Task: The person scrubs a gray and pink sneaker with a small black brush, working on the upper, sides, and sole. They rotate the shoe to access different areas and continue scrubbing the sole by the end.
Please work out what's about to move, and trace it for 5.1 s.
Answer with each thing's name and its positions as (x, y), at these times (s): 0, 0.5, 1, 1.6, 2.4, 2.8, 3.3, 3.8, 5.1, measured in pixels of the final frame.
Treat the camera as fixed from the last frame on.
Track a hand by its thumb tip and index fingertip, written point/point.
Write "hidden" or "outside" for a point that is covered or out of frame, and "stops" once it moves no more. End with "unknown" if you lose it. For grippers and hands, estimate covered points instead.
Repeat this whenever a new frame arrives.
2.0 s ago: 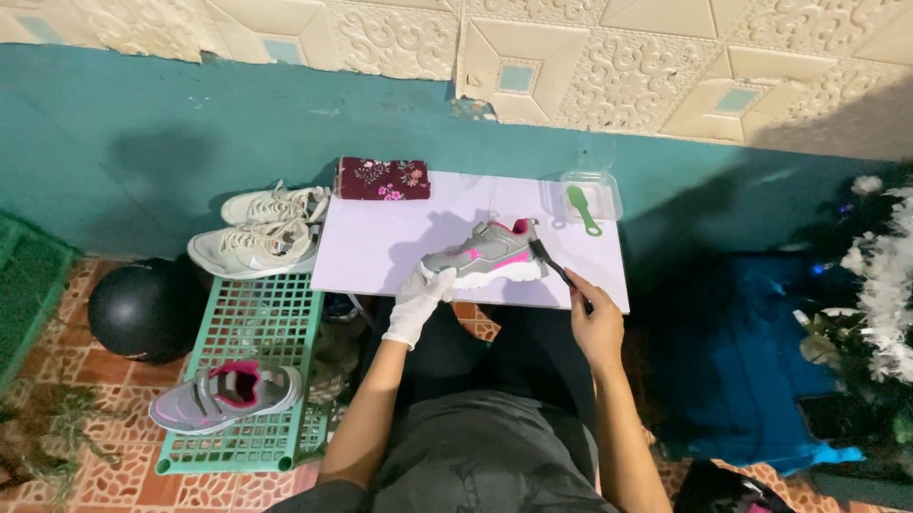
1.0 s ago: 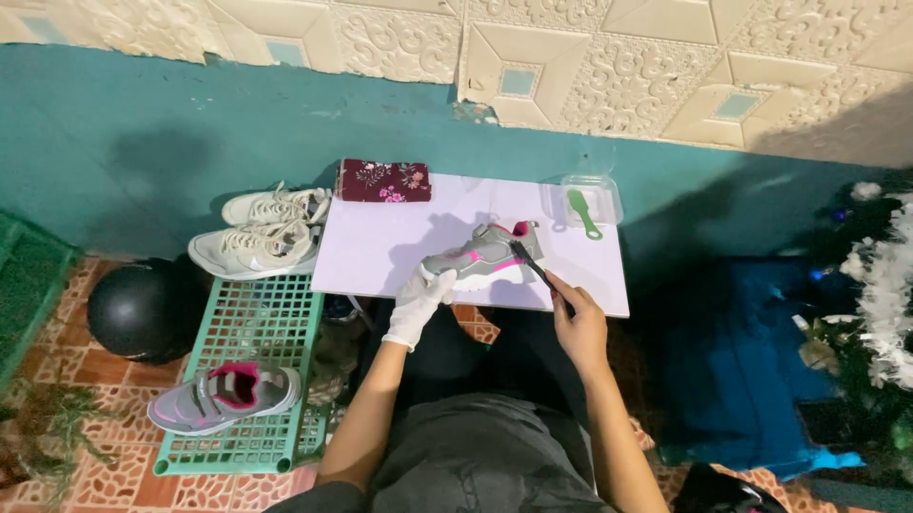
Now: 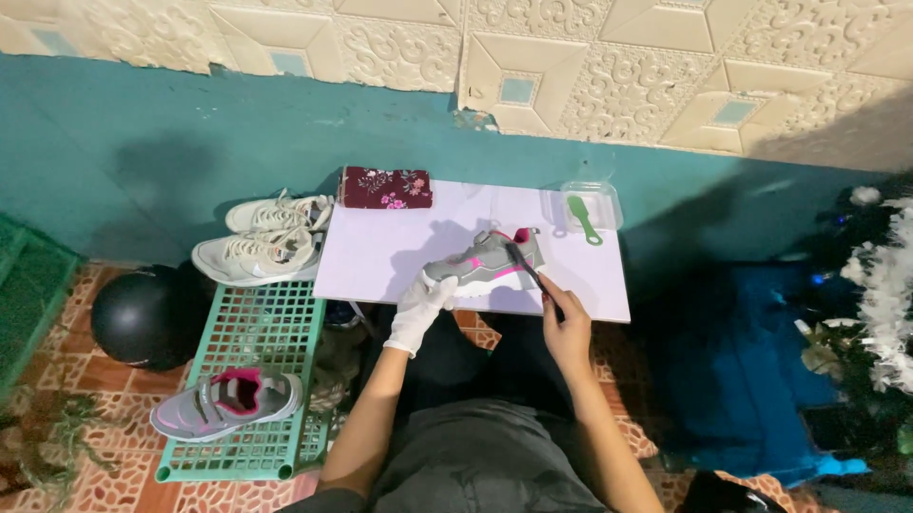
small black brush: (532, 275) (529, 274) (521, 272) (525, 263) (516, 265) (501, 280) (501, 292) (507, 294) (519, 303)
right hand: (548, 301)/(540, 277) (544, 302)/(536, 276) (545, 299)/(531, 277) (549, 291)/(534, 267) (539, 294)/(526, 271) (525, 303)/(508, 283) (523, 318)/(509, 294) (532, 324)/(518, 299) (534, 323)/(524, 301)

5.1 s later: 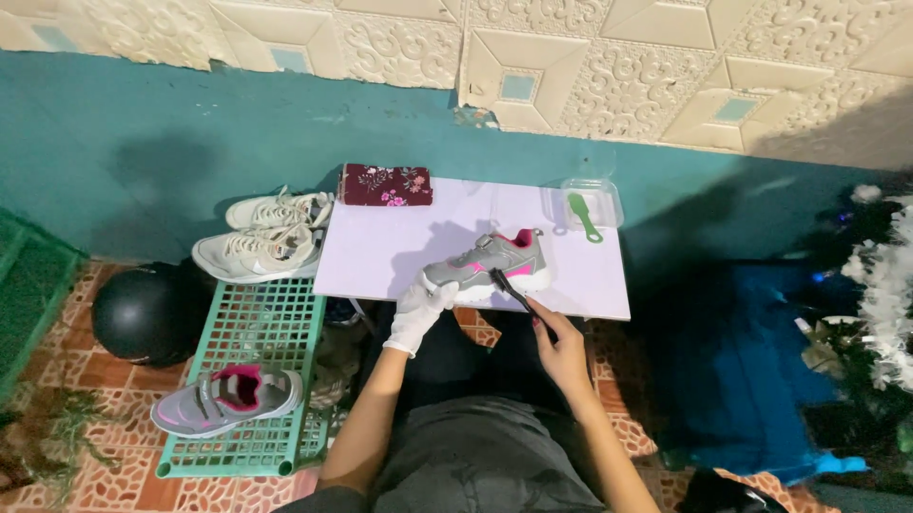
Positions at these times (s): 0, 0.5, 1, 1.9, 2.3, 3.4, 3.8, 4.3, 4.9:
small black brush: (521, 299) (524, 299) (520, 299) (512, 287) (513, 266) (545, 274) (564, 269) (567, 258) (567, 248)
right hand: (535, 320)/(525, 298) (539, 321)/(532, 299) (536, 321)/(526, 298) (526, 309)/(519, 284) (530, 296)/(521, 270) (558, 296)/(551, 272) (580, 288)/(571, 264) (581, 276)/(575, 256) (583, 270)/(573, 254)

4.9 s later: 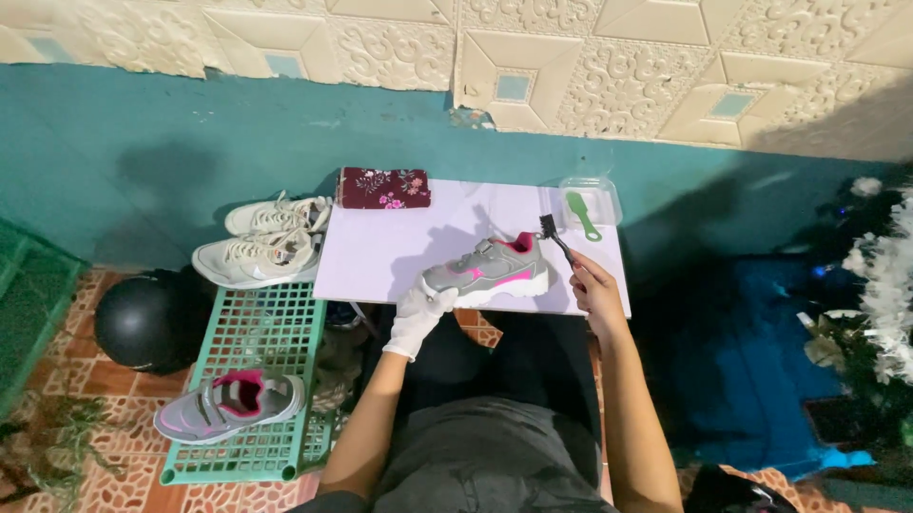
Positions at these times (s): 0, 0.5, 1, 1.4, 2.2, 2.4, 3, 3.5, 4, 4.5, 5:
small black brush: (564, 248) (561, 261) (566, 277) (574, 286) (577, 294) (575, 299) (616, 250) (611, 224) (636, 204) (576, 254) (550, 289)
right hand: (580, 269)/(569, 253) (575, 280)/(568, 259) (579, 296)/(575, 274) (585, 307)/(579, 287) (588, 319)/(582, 298) (589, 318)/(582, 297) (622, 282)/(625, 256) (611, 233)/(612, 225) (632, 237)/(644, 214) (589, 280)/(587, 262) (565, 309)/(561, 296)

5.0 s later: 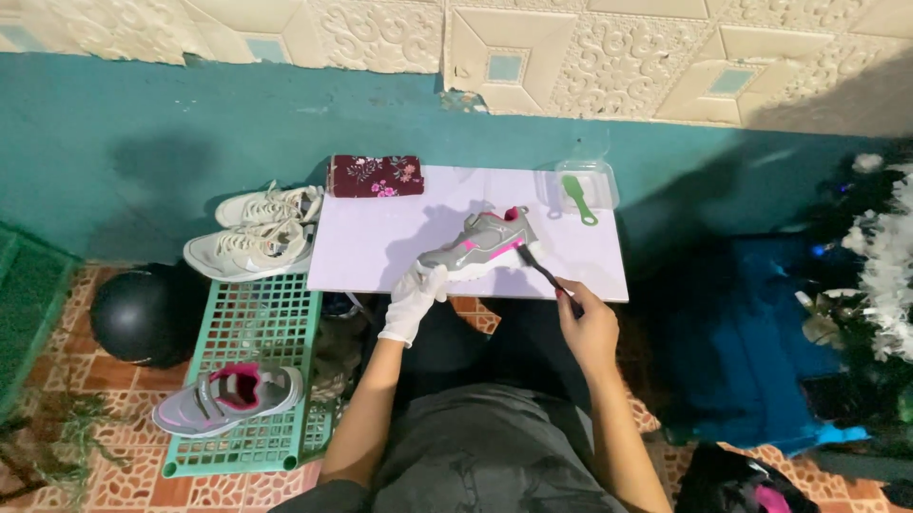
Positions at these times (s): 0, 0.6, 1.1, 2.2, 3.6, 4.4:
small black brush: (548, 276) (529, 285) (527, 287) (563, 276) (572, 258) (563, 248)
right hand: (563, 296)/(559, 283) (546, 301)/(541, 290) (544, 304)/(538, 292) (577, 295)/(572, 285) (588, 274)/(580, 261) (582, 263)/(576, 251)

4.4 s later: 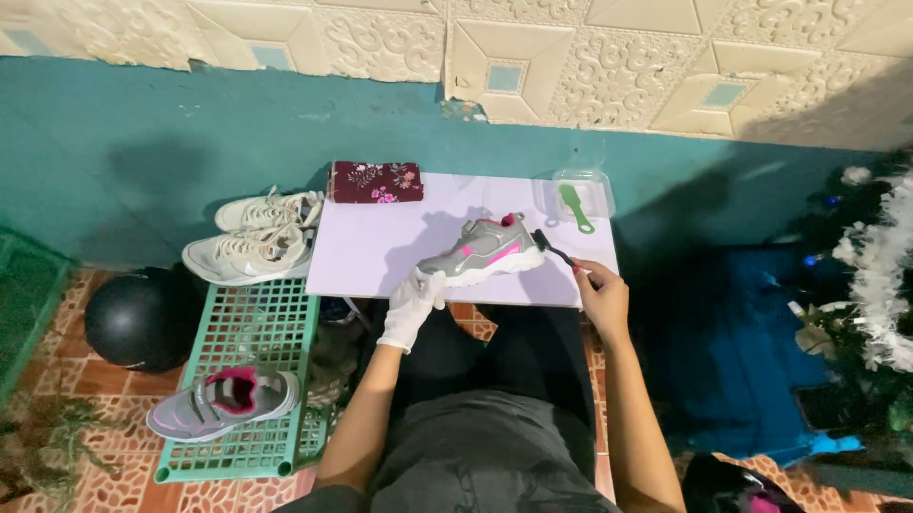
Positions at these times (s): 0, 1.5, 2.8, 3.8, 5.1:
small black brush: (562, 255) (544, 285) (497, 306) (511, 298) (489, 298)
right hand: (581, 271)/(575, 258) (558, 302)/(555, 291) (515, 319)/(508, 310) (527, 315)/(521, 303) (505, 311)/(499, 301)

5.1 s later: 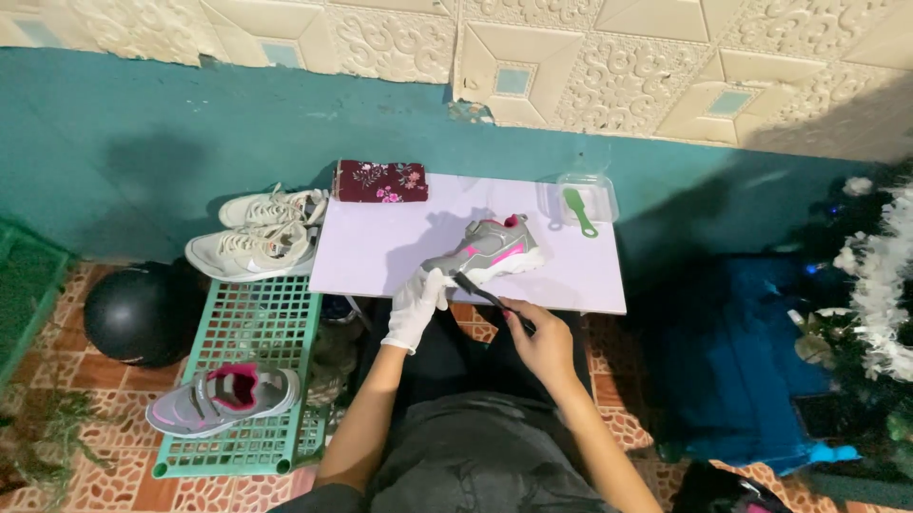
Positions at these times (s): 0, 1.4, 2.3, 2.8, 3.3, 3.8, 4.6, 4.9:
small black brush: (492, 299) (483, 279) (475, 280) (469, 280) (475, 278) (486, 276) (492, 277) (482, 288)
left hand: (442, 270)/(442, 298) (464, 282)/(427, 266) (455, 288)/(426, 269) (453, 279)/(441, 272) (474, 274)/(453, 277) (468, 288)/(446, 270) stops
right hand: (508, 312)/(503, 302) (499, 297)/(492, 286) (491, 297)/(482, 288) (486, 297)/(476, 286) (492, 298)/(484, 284) (503, 297)/(494, 282) (511, 296)/(502, 281) (496, 305)/(490, 291)

